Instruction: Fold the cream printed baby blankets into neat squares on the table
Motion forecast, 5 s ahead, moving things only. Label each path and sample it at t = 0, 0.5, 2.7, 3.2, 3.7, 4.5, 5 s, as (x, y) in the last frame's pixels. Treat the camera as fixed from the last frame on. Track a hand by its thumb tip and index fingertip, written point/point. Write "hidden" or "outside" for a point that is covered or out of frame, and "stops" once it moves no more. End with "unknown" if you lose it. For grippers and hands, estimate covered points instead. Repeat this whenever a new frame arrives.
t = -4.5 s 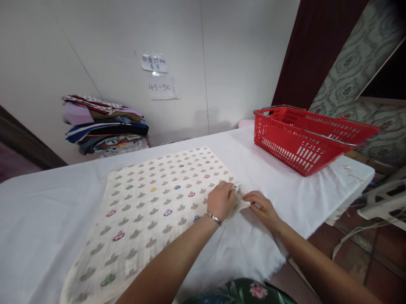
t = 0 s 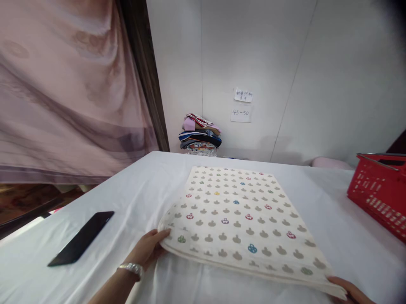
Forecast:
cream printed baby blanket: (232, 211) (232, 197) (229, 212) stops
left hand: (173, 230)/(170, 231) (186, 177)/(187, 177) (190, 175)/(188, 175) (195, 168)/(192, 167) (203, 176)/(198, 170) unknown

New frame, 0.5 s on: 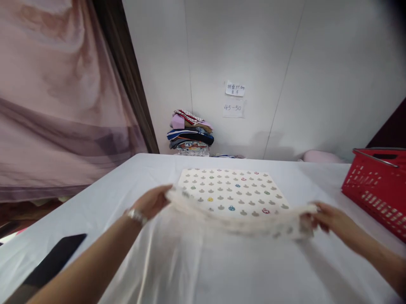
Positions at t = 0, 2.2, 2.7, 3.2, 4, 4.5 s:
cream printed baby blanket: (227, 206) (225, 221) stops
left hand: (173, 188)/(174, 188) (180, 181)/(178, 181) (185, 172)/(182, 171) (195, 181)/(189, 175) unknown

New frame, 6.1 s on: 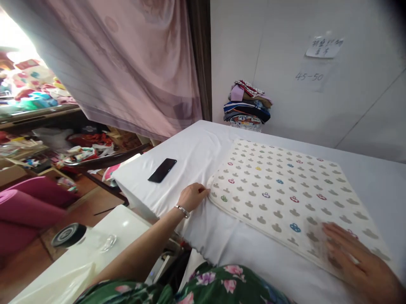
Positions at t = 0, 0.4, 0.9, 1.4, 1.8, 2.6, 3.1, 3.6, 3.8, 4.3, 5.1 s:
cream printed baby blanket: (273, 186) (271, 186) (268, 187) (267, 186) (266, 187) (266, 187) (265, 188) (265, 186) (268, 186) (266, 186) (264, 184)
left hand: (208, 191)/(205, 194) (209, 191)/(208, 194) (210, 192)/(210, 188) (209, 193)/(209, 187) (209, 191)/(208, 186) (214, 189)/(213, 195) (209, 189)/(210, 194) (211, 188)/(209, 191) (206, 190)/(206, 192) (214, 189)/(215, 188) (224, 164)/(223, 168)
right hand: (331, 250)/(321, 231) (229, 206)/(225, 202) (217, 196)/(219, 199) (221, 192)/(225, 196) (209, 198)/(215, 198) (216, 193)/(223, 198) (219, 193)/(219, 196) (213, 197)/(213, 200) (236, 203)/(233, 202) (222, 174)/(225, 179) (222, 173)/(223, 172)

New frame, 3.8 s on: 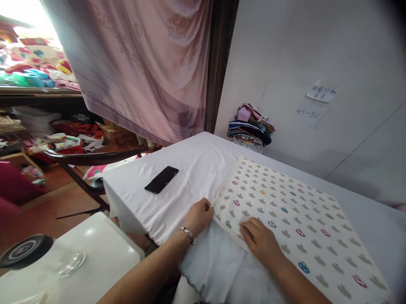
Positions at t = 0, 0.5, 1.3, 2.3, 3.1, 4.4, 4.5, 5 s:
cream printed baby blanket: (278, 215) (277, 215) (270, 210) (267, 206) (263, 206) stops
left hand: (211, 209)/(210, 211) (221, 209)/(222, 209) (230, 182)/(228, 185) stops
right hand: (244, 230)/(240, 228) (230, 193)/(232, 199) (227, 191)/(229, 191) (227, 186)/(228, 190) (246, 161)/(245, 162) (242, 159)/(239, 158) stops

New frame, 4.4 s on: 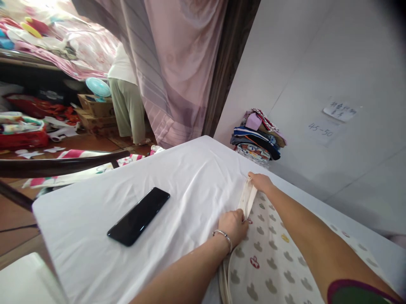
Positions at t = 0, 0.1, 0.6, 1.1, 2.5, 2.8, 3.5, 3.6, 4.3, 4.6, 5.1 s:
left hand: (244, 222)/(242, 222) (244, 221)/(242, 222) (244, 221)/(241, 222) (244, 221)/(241, 221) (245, 221)/(242, 222) (245, 221)/(241, 222) (242, 220)/(240, 218) (243, 220)/(240, 218) (245, 222)/(243, 220) (244, 221)/(242, 219) (247, 219)/(240, 213)

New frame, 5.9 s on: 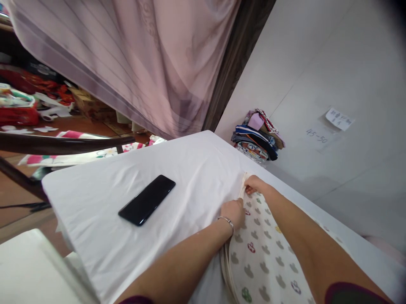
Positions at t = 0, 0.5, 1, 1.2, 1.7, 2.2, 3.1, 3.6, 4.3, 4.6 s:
cream printed baby blanket: (282, 253) (282, 253) (286, 255) (289, 256) stops
left hand: (243, 209)/(240, 206) (242, 211)/(238, 207) (244, 209)/(240, 209) (244, 212)/(242, 211) (245, 213)/(243, 211) (242, 212)/(239, 207) (239, 211)/(238, 207) (241, 205)/(238, 207) (235, 199)/(233, 201) (243, 205)/(235, 206)

